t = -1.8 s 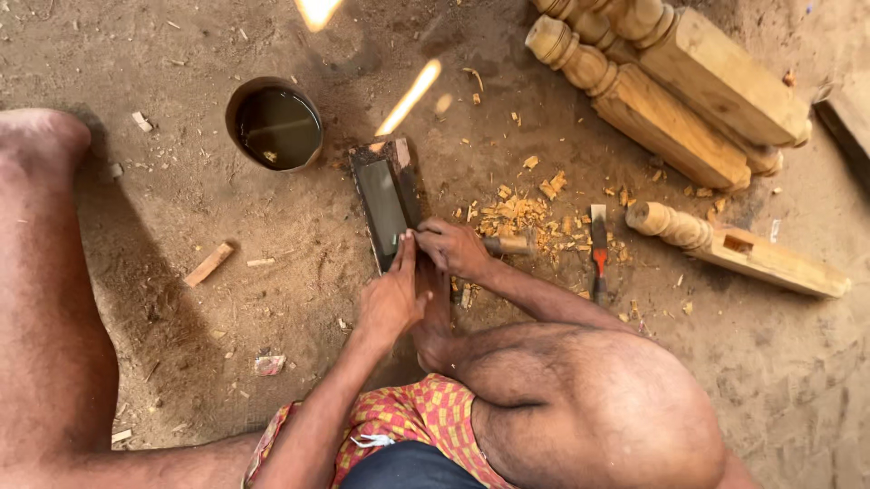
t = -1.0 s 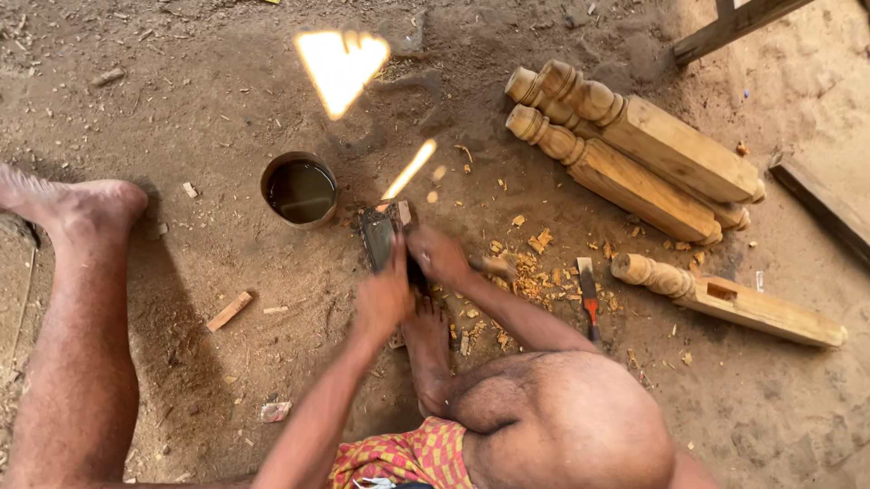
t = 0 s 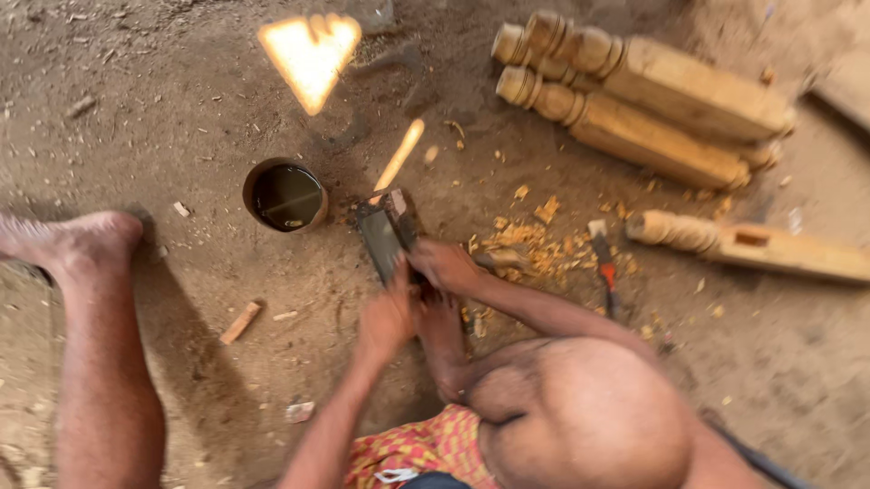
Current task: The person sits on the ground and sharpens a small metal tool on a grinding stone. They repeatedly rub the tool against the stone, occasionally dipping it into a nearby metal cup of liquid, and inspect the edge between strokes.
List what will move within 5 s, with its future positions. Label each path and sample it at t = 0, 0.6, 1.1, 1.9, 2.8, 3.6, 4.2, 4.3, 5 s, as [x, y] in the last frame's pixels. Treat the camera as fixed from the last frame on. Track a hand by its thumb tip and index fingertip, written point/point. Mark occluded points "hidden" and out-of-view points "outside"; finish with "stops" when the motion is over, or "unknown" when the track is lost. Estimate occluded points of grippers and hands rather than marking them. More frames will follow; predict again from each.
chisel with a wooden handle: [485, 259] [487, 259] [485, 255] [493, 265] [494, 261] [484, 225] [519, 230] [523, 227] [507, 193]
left hand: [419, 297]/[392, 240] [423, 312]/[394, 250] [422, 303]/[394, 246] [434, 305]/[402, 259] [436, 292]/[407, 244] [426, 264]/[399, 210] [441, 274]/[407, 220] [443, 269]/[409, 219] [456, 262]/[407, 207]
right hand: [413, 252]/[404, 248] [414, 260]/[404, 259] [414, 257]/[412, 258] [425, 265]/[407, 255] [431, 246]/[429, 248] [422, 208]/[419, 210] [429, 215]/[427, 221] [430, 212]/[429, 218] [431, 200]/[434, 202]

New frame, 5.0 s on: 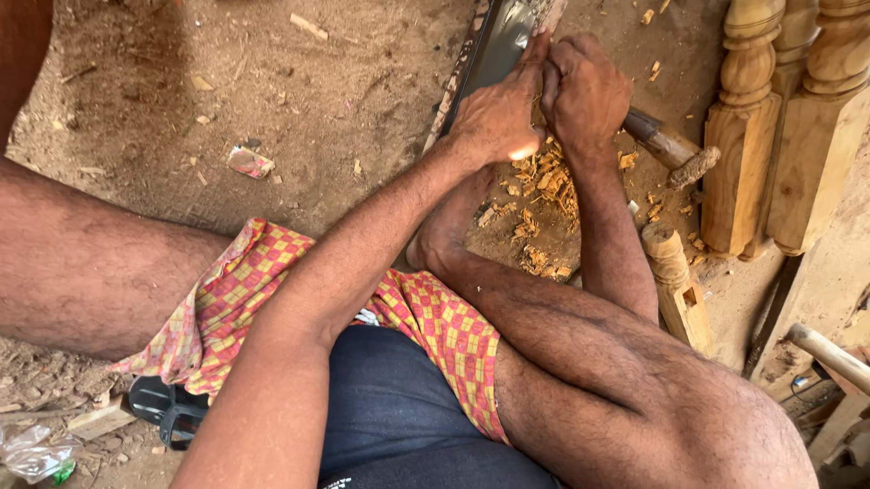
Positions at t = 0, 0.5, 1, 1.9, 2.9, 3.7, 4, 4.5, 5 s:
chisel with a wooden handle: [636, 124] [640, 117] [637, 114] [613, 142] [617, 108] [573, 185] [622, 127] [622, 135] [650, 113]
left hand: [517, 139]/[530, 32] [516, 140]/[531, 37] [510, 135]/[522, 32] [511, 150]/[502, 58] [503, 133]/[500, 48] [488, 184]/[481, 89] [512, 139]/[519, 42] [515, 146]/[512, 52] [525, 117]/[555, 11]
right hand: [557, 49]/[553, 54] [553, 49]/[552, 58] [550, 53]/[550, 55] [532, 80]/[529, 82] [525, 57]/[530, 60] [494, 119]/[497, 120] [539, 60]/[541, 67] [541, 71]/[540, 66] [580, 22]/[574, 24]

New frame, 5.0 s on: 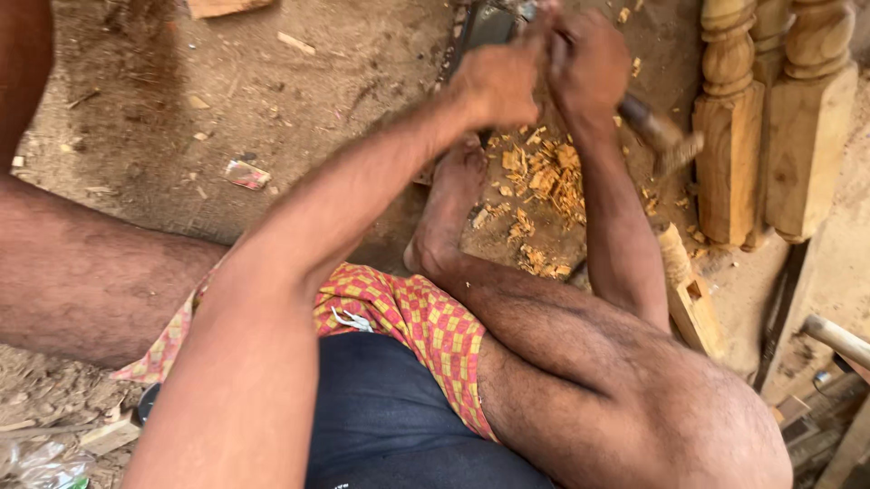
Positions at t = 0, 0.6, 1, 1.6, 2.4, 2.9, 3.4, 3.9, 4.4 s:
chisel with a wooden handle: [631, 109] [596, 137] [573, 157] [569, 163] [564, 153] [566, 151] [562, 154] [562, 158] [556, 165]
left hand: [511, 120]/[532, 17] [479, 149]/[507, 68] [479, 136]/[502, 54] [479, 132]/[503, 55] [468, 133]/[486, 71] [467, 126]/[497, 53] [468, 122]/[494, 47] [465, 128]/[496, 55] [471, 133]/[488, 73]
right hand: [556, 26]/[551, 28] [516, 70]/[507, 72] [520, 70]/[516, 60] [514, 71]/[509, 71] [520, 55]/[519, 68] [518, 66]/[515, 72] [511, 68]/[506, 79] [514, 74]/[511, 77] [511, 83]/[503, 95]

